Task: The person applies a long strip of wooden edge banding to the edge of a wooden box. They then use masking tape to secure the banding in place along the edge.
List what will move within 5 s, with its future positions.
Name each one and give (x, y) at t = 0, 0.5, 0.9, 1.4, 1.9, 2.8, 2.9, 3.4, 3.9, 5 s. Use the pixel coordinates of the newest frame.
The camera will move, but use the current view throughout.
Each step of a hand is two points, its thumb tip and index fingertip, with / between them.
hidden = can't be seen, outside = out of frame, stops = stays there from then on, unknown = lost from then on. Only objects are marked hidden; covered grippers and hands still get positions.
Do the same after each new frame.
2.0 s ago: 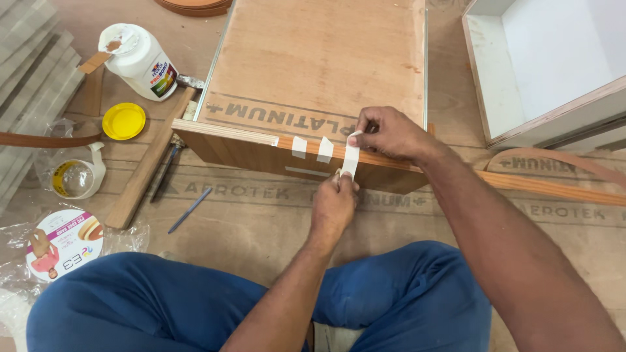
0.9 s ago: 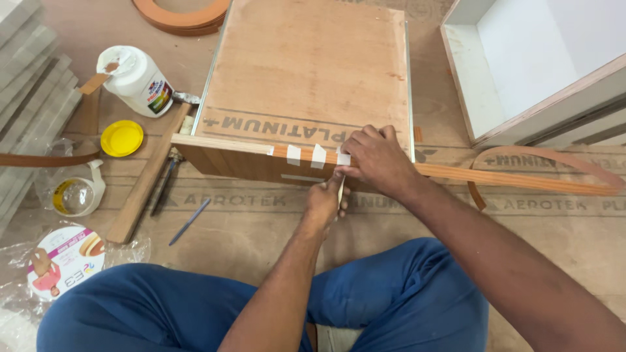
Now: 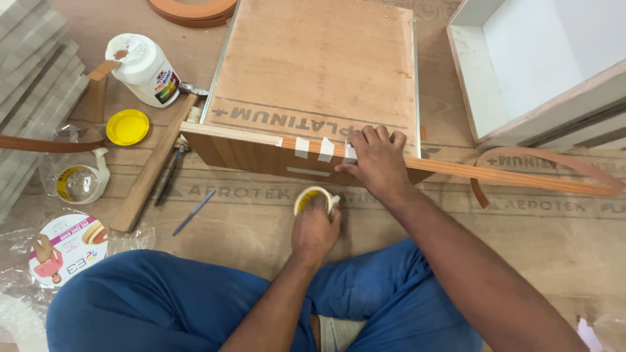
long wood-grain edge banding strip: (484, 173) (488, 175) (505, 177) (508, 177) (504, 173) (491, 184) (491, 185) (493, 194) (493, 199) (507, 198)
left hand: (335, 207)/(323, 203) (331, 220)/(319, 209) (331, 222)/(320, 208) (357, 202)/(341, 192) (402, 187)/(403, 162) (416, 179)/(425, 160) (422, 174)/(421, 164) (421, 171)/(421, 166) (423, 171)/(423, 165) (429, 156)/(428, 145)
right hand: (335, 169)/(350, 142) (354, 167)/(366, 149) (405, 175)/(418, 153) (397, 227)/(395, 218) (430, 202)/(431, 179) (432, 188)/(443, 157) (436, 182)/(440, 160) (433, 186)/(435, 161) (430, 189)/(434, 160) (447, 161)/(452, 151)

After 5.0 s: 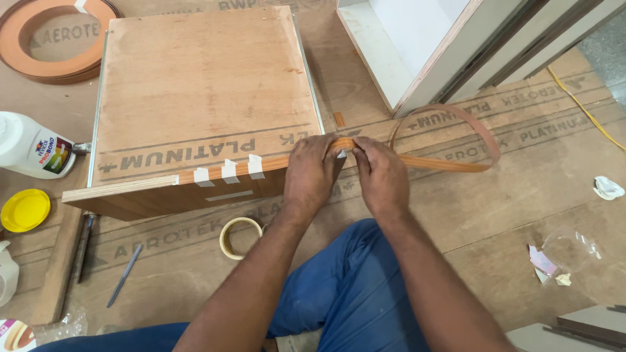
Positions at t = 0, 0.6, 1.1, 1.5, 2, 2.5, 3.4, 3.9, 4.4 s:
long wood-grain edge banding strip: (425, 163) (414, 172) (418, 166) (409, 176) (400, 177) (398, 176) (423, 171) (431, 175) (439, 179)
left hand: (337, 149)/(334, 137) (330, 143)/(330, 127) (334, 147)/(329, 118) (330, 157)/(327, 124) (324, 152)/(321, 124) (323, 152)/(320, 123) (309, 164)/(313, 155) (306, 166)/(306, 139) (260, 252)/(247, 230)
right hand: (354, 149)/(357, 137) (346, 136)/(345, 125) (351, 137)/(352, 125) (347, 137)/(345, 126) (333, 139)/(330, 126) (331, 138)/(326, 126) (352, 160)/(349, 142) (344, 158)/(341, 143) (344, 166)/(341, 134)

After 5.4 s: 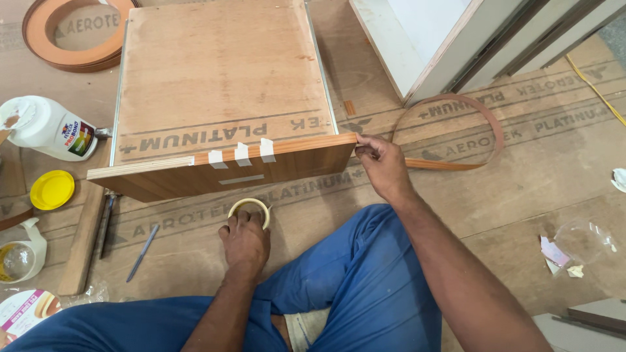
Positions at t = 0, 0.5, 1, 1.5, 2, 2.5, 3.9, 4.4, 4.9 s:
masking tape roll: (249, 213) (266, 205) (303, 198) (288, 171) (288, 167) (293, 171) (322, 196) (200, 185) (231, 179)
long wood-grain edge banding strip: (425, 164) (438, 153) (426, 155) (426, 155) (426, 155) (426, 155) (410, 149) (406, 150) (403, 158)
left hand: (268, 232)/(258, 217) (283, 223)/(271, 208) (318, 205)/(318, 199) (299, 174)/(310, 181) (298, 169)/(311, 181) (301, 167)/(313, 181) (320, 182)/(330, 187) (224, 171)/(204, 178) (262, 179)/(244, 164)
right hand: (361, 154)/(357, 135) (372, 140)/(377, 132) (310, 173)/(316, 171) (292, 142)/(300, 136) (290, 143)/(298, 136) (292, 144)/(300, 134) (297, 163)/(294, 133) (290, 163)/(295, 144) (290, 157)/(296, 143)

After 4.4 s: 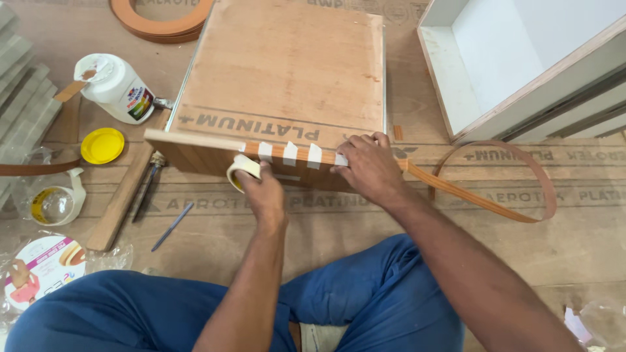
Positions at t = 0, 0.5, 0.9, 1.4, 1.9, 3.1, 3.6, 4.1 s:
masking tape roll: (244, 173) (276, 176) (321, 186) (348, 188) (341, 183) (343, 189) (345, 199) (352, 226)
long wood-grain edge banding strip: (460, 193) (454, 199) (459, 207) (479, 215) (479, 215) (523, 167) (461, 213) (463, 218)
left hand: (264, 164)/(241, 164) (297, 180)/(284, 161) (335, 202)/(337, 191) (359, 195)/(360, 207) (349, 184)/(350, 194) (344, 179)/(348, 201) (344, 180)/(352, 199) (351, 216)/(353, 230)
right hand: (332, 173)/(340, 156) (335, 168)/(343, 155) (342, 173)/(352, 151) (366, 158)/(369, 162) (353, 151)/(366, 152) (349, 159)/(356, 148) (343, 178)/(354, 152) (347, 185)/(351, 153)

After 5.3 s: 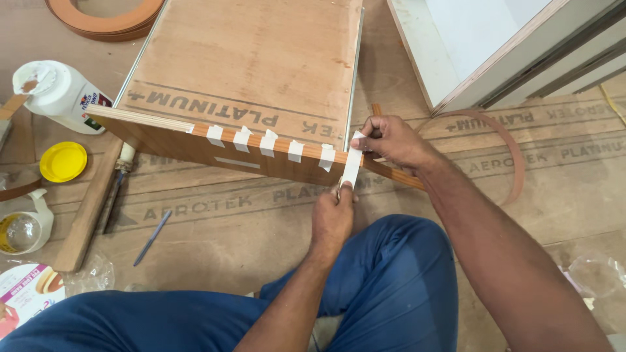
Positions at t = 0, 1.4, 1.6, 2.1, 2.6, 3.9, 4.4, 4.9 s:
long wood-grain edge banding strip: (403, 177) (477, 214) (475, 215) (505, 211) (478, 217) (526, 281) (494, 223) (462, 205)
plywood drawer box: (245, 73) (245, 73) (245, 73) (245, 73) (245, 73) (245, 73) (245, 73) (276, 60)
left hand: (348, 183)/(354, 201) (346, 177)/(353, 193) (345, 177)/(354, 194) (345, 174)/(353, 195) (339, 181)/(351, 199) (359, 259)/(352, 225) (329, 183)/(324, 154) (313, 168)/(304, 141)
right hand: (353, 144)/(362, 142) (358, 166)/(354, 156) (350, 170)/(354, 155) (348, 172)/(357, 156) (342, 176)/(353, 139) (385, 271)/(406, 239) (399, 223)/(414, 197) (377, 191)/(389, 189)

